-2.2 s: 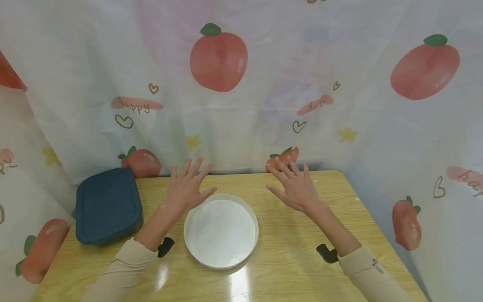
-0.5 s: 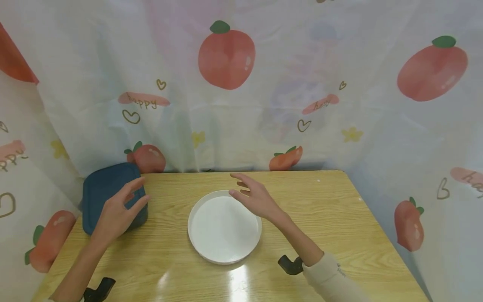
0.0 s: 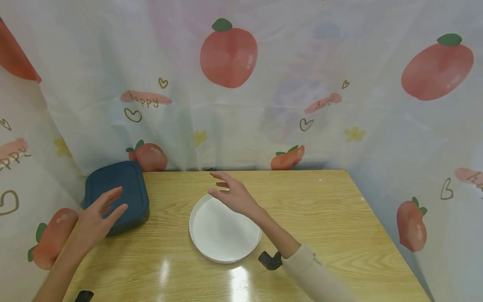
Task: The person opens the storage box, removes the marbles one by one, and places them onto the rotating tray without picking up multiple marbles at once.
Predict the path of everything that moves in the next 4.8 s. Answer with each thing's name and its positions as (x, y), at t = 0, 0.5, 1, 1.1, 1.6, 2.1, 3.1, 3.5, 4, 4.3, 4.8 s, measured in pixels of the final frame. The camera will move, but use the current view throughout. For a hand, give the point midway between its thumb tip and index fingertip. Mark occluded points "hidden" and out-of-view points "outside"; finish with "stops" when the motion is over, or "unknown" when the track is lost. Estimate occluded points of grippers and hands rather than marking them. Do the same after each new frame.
dark blue box lid: (116, 196) (116, 196) (116, 196) (116, 196) (116, 196) (116, 196) (115, 194) (115, 195) (117, 194) (120, 196) (124, 203)
left hand: (134, 197) (114, 197) (101, 200) (99, 202) (92, 205) (91, 205) (100, 205) (99, 207) (96, 208) (98, 209) (99, 214)
right hand: (219, 181) (196, 181) (176, 183) (172, 184) (157, 188) (155, 191) (151, 191) (150, 191) (154, 190) (159, 193) (165, 201)

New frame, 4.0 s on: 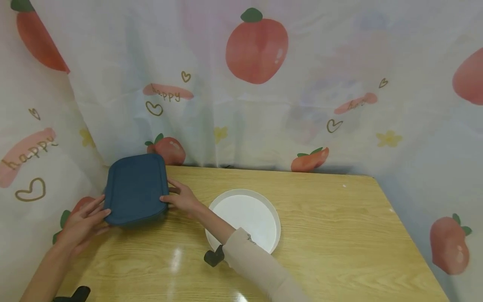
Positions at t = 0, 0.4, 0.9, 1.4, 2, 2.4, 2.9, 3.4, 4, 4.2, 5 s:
dark blue storage box: (138, 197) (142, 200) (145, 207) (149, 215) (154, 230) (156, 238) (161, 242) (166, 241) stops
dark blue box lid: (136, 189) (139, 191) (143, 199) (147, 208) (152, 223) (153, 232) (159, 236) (164, 237) stops
left hand: (116, 201) (118, 203) (118, 208) (120, 216) (125, 234) (128, 242) (134, 245) (140, 247) (143, 248) (145, 246) (182, 274)
right hand: (172, 187) (177, 190) (182, 199) (187, 209) (192, 226) (192, 236) (196, 242) (200, 243) (201, 253) stops

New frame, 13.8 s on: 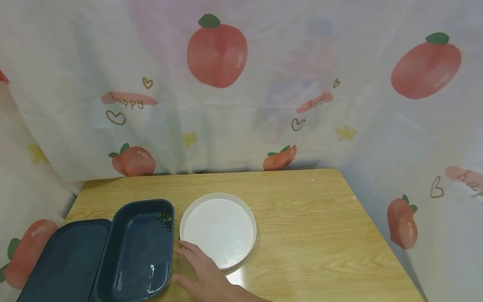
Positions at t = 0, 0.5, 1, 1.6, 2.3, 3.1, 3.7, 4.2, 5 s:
right hand: (183, 260) (198, 258) (219, 248) (236, 249) (244, 253) stops

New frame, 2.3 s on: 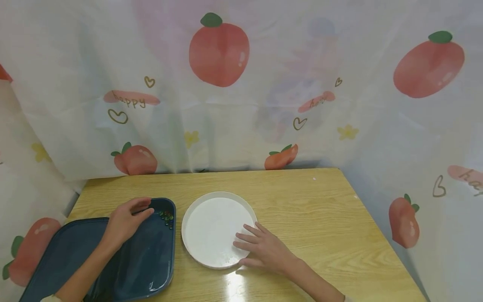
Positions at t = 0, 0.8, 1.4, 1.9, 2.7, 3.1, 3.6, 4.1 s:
left hand: (161, 204) (169, 204) (168, 207) (168, 209) (169, 211) stops

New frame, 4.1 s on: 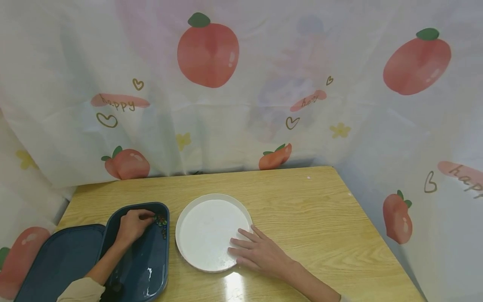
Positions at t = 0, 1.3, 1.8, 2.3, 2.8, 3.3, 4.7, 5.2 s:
green glass marble: (155, 218) (187, 207) (214, 210) (221, 214) (225, 220) stops
left hand: (163, 216) (195, 206) (222, 209) (230, 212) (234, 218) (234, 220) (231, 214) (218, 206)

